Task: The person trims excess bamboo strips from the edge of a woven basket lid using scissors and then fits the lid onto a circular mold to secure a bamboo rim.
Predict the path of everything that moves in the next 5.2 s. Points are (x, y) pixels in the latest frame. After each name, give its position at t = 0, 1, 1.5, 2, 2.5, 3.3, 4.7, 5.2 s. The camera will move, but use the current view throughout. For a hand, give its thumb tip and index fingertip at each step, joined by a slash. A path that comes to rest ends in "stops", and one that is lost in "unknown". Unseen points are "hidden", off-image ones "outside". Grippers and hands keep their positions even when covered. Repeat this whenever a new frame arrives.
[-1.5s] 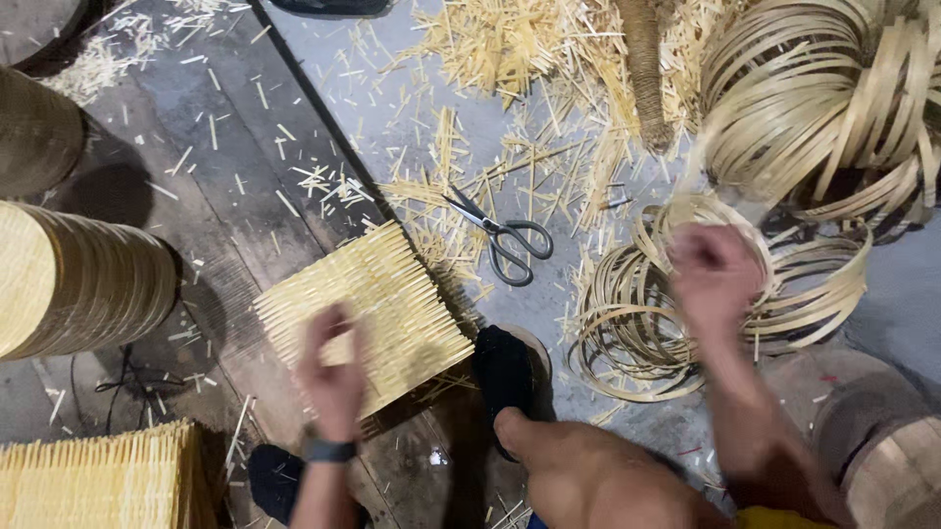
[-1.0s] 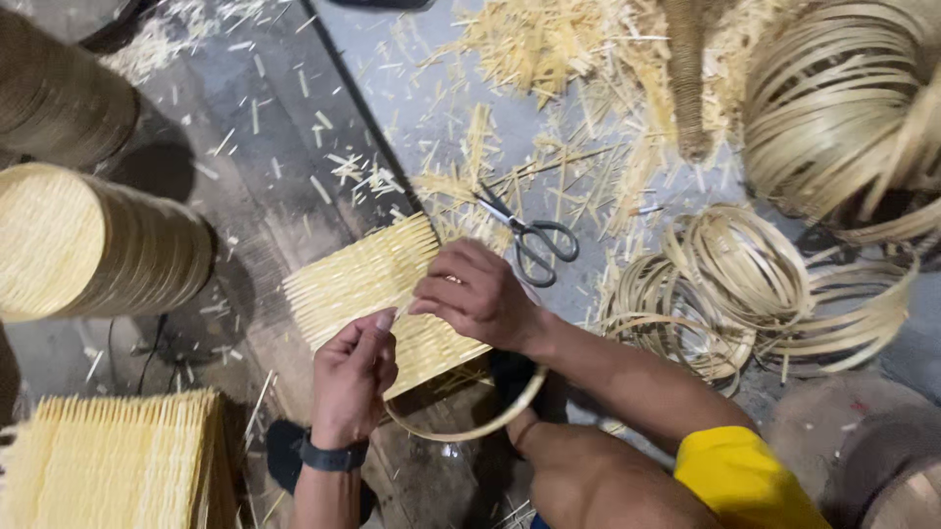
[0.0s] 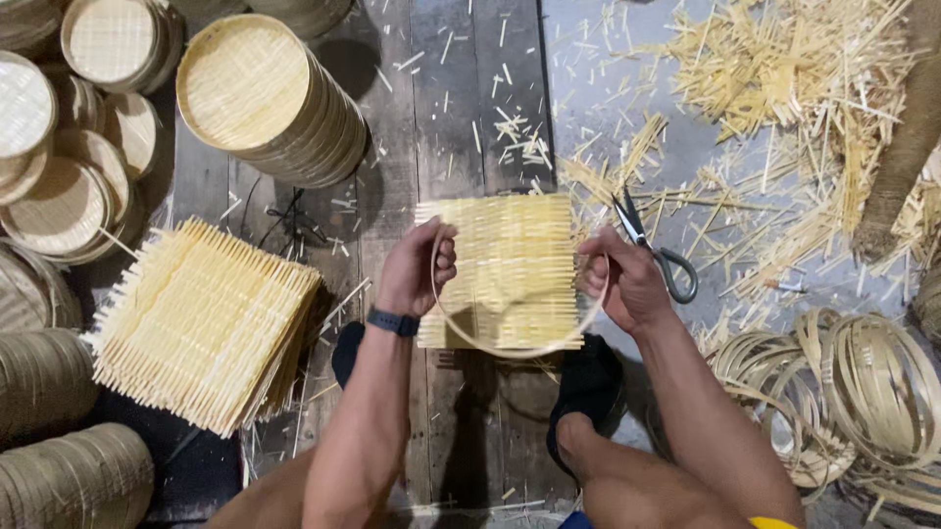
woven bamboo mat: (500, 270) (500, 270) (500, 270) (500, 270) (500, 270) (517, 248) (510, 251) (490, 280)
thin bamboo hoop: (519, 287) (502, 270) (502, 263) (501, 272) (500, 278) (513, 258) (509, 257) (490, 281)
left hand: (435, 219)/(451, 235) (439, 264)/(431, 258) (442, 258)/(434, 253) (442, 263)/(434, 263) (443, 269)/(437, 268) (499, 208)/(500, 201) (506, 233)/(487, 209) (488, 322)/(453, 288)
right hand: (611, 230)/(587, 252) (559, 257)/(562, 246) (563, 257)/(566, 251) (561, 263)/(567, 258) (560, 270)/(569, 263) (475, 330)/(477, 279) (692, 204)/(697, 209) (634, 299)/(659, 280)

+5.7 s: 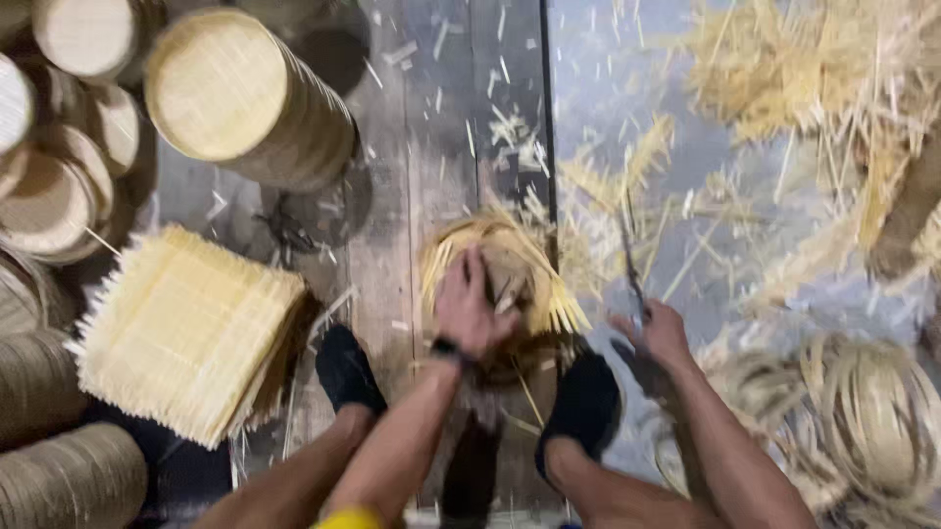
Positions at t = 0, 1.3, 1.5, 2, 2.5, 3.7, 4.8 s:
woven bamboo mat: (493, 279) (506, 297) (506, 305) (515, 301) (510, 297) (504, 305) (508, 313)
thin bamboo hoop: (493, 281) (506, 297) (506, 305) (514, 301) (509, 297) (504, 305) (507, 313)
black-handled scissors: (635, 287) (592, 270) (582, 274) (578, 263) (587, 263) (587, 268) (568, 271)
round wooden mold: (497, 279) (510, 298) (509, 302) (519, 300) (514, 295) (506, 303) (512, 312)
left hand: (516, 310)/(465, 240) (521, 331)/(502, 252) (545, 321)/(499, 255) (529, 342)/(530, 270) (524, 332)/(523, 269) (525, 343)/(534, 309) (495, 355)/(544, 302)
right hand: (616, 327)/(636, 322) (595, 289)/(627, 274) (597, 292)/(623, 270) (602, 278)/(619, 273) (604, 274)/(620, 264) (605, 277)/(619, 275) (592, 284)/(609, 269)

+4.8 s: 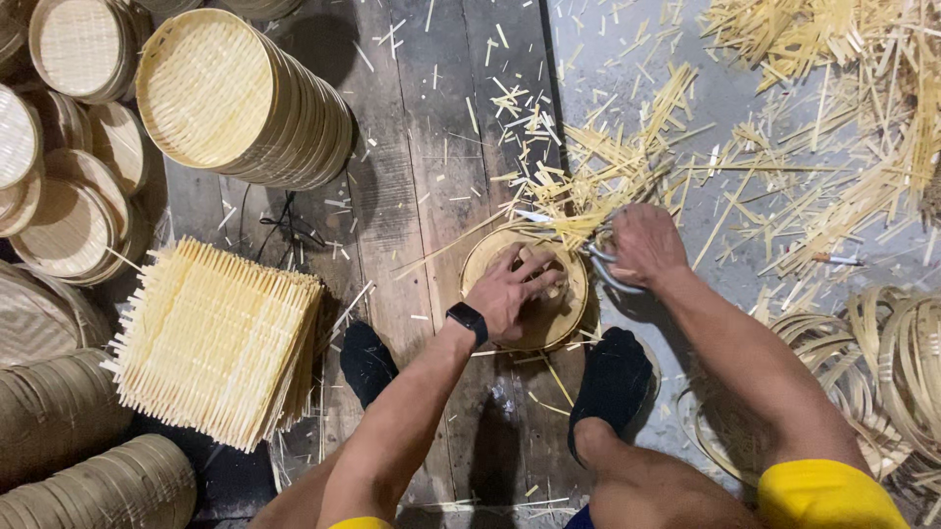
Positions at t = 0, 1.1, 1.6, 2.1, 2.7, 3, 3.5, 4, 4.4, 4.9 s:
woven bamboo mat: (523, 288) (525, 290) (547, 305) (543, 303) (535, 284) (531, 279) (522, 254) (503, 273) (488, 267) (268, 89)
thin bamboo hoop: (523, 288) (525, 290) (547, 305) (543, 303) (535, 284) (531, 279) (522, 254) (503, 273) (488, 267) (268, 89)
black-handled scissors: (585, 240) (662, 226) stops
round wooden mold: (528, 287) (525, 290) (547, 304) (543, 303) (535, 282) (531, 276) (538, 266) (588, 280) (618, 288) (483, 285)
left hand: (514, 332)/(560, 274) (489, 263)/(476, 249) (504, 272)/(492, 262) (492, 319)/(486, 318) (510, 323)/(516, 316) (505, 317)/(508, 316) (482, 259)/(496, 266) (435, 251)/(437, 245) (527, 315)/(524, 289) (303, 194)/(312, 169)
right hand: (612, 252)/(629, 234) (595, 261)/(607, 249) (573, 250)/(577, 248) (595, 297)/(598, 300) (587, 297)/(585, 297) (580, 297)/(582, 303) (531, 287)/(567, 255) (647, 284)/(612, 258) (679, 316)/(647, 281) (570, 299)/(550, 289)

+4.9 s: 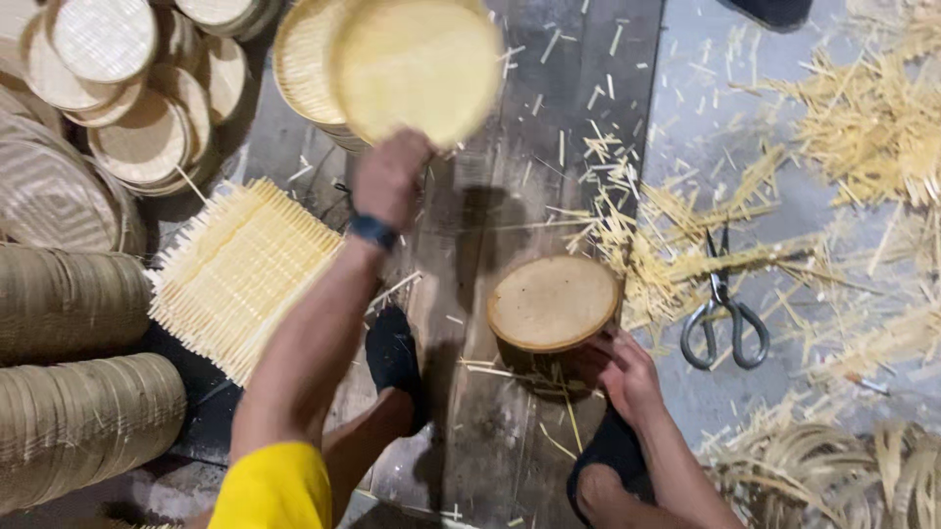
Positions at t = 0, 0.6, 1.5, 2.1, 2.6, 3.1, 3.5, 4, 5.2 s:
woven bamboo mat: (416, 69) (335, 50) (360, 71) (361, 80) (370, 81) (363, 58) stops
thin bamboo hoop: (416, 69) (335, 50) (360, 71) (361, 80) (370, 81) (360, 58) stops
woven bamboo mat: (243, 276) (243, 276) (243, 276) (243, 276) (243, 276) (243, 276) (243, 276) (273, 278) (344, 255)
left hand: (407, 172)/(424, 152) (350, 121)/(365, 114) (301, 84)/(279, 76) (289, 79)/(293, 82) (299, 79)/(295, 70) (286, 82)/(265, 82) (342, 301)/(319, 268) (333, 327)/(305, 304) (252, 275)/(250, 279)
right hand: (621, 340)/(600, 326) (628, 357)/(612, 356) (426, 61)/(445, 25) (411, 48)/(406, 30) (422, 48)/(419, 54) (471, 77)/(478, 60) (696, 390)/(708, 372) (599, 318)/(598, 315) (645, 342)/(630, 341)

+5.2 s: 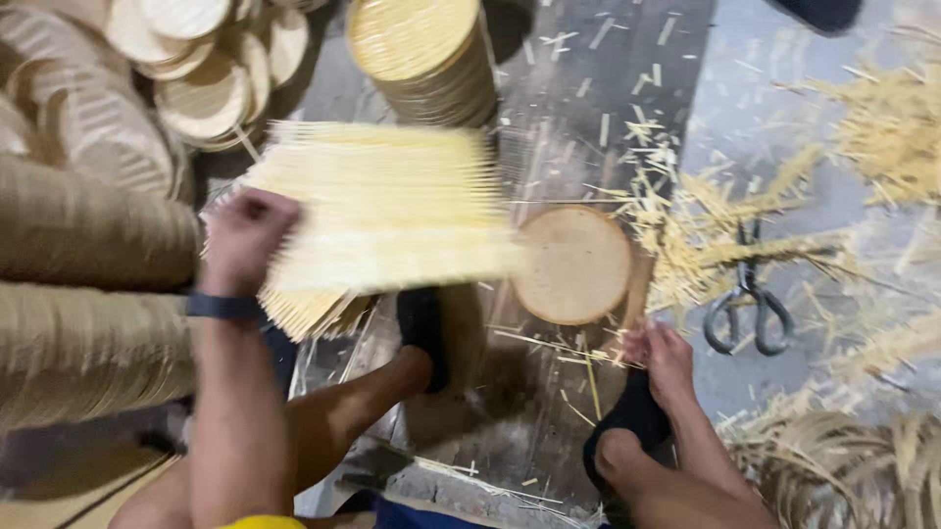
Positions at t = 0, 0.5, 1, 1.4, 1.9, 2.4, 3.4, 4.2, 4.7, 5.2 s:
woven bamboo mat: (385, 206) (589, 267) (582, 273) (575, 268) stops
thin bamboo hoop: hidden hidden hidden hidden hidden outside (641, 358) (603, 264) (577, 269) (577, 270)
left hand: (301, 210)/(298, 214) (552, 323)/(529, 288) (555, 346)/(534, 307) (580, 336)/(560, 301) (532, 242)/(516, 227) (689, 317)/(701, 289) (590, 201)/(587, 256) (543, 180)/(537, 203) (516, 244)/(511, 236) (518, 253)/(509, 247)
right hand: (652, 322)/(637, 322) (642, 299)/(657, 284) (637, 303)/(650, 288) (626, 296)/(640, 280) (896, 405)/(940, 408) (906, 407)/(910, 403) (609, 253)/(626, 245) (698, 240)/(670, 245) (639, 274)/(644, 266) (640, 275)/(646, 269)

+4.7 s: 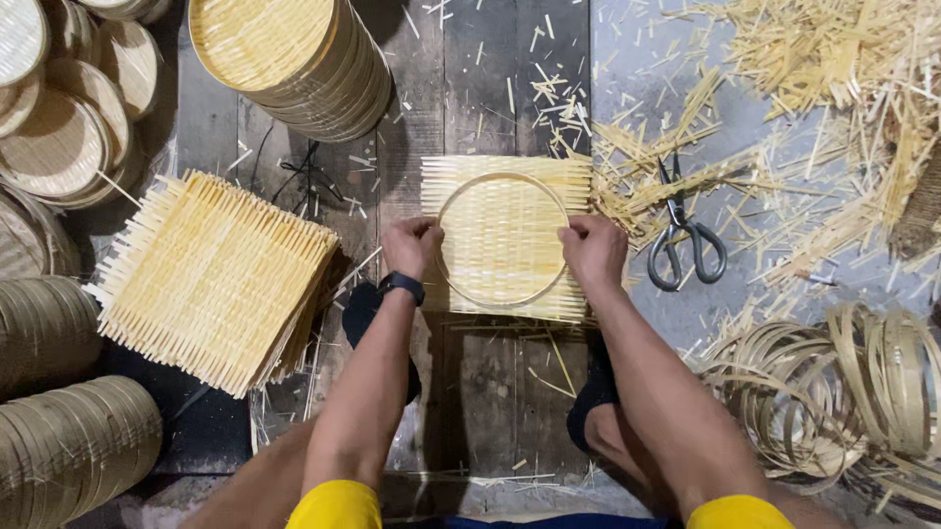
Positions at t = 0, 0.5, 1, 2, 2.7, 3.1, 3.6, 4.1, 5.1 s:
woven bamboo mat: (506, 235) (506, 235) (506, 235) (506, 235) (506, 235) (506, 235) (510, 219) (515, 217) (512, 231)
left hand: (436, 228)/(430, 220) (440, 237)/(430, 233) (441, 238)/(426, 235) (443, 235)/(437, 232) (446, 245)/(439, 245) (443, 250)/(435, 247) (499, 185)/(500, 168) (498, 183)/(495, 176) (501, 188)/(502, 180)
right hand: (563, 231)/(567, 221) (565, 231)/(569, 222) (565, 231)/(584, 225) (567, 232)/(572, 225) (567, 237)/(576, 231) (567, 239)/(577, 234) (483, 308)/(481, 241) (486, 302)/(481, 254) (511, 307)/(516, 299)

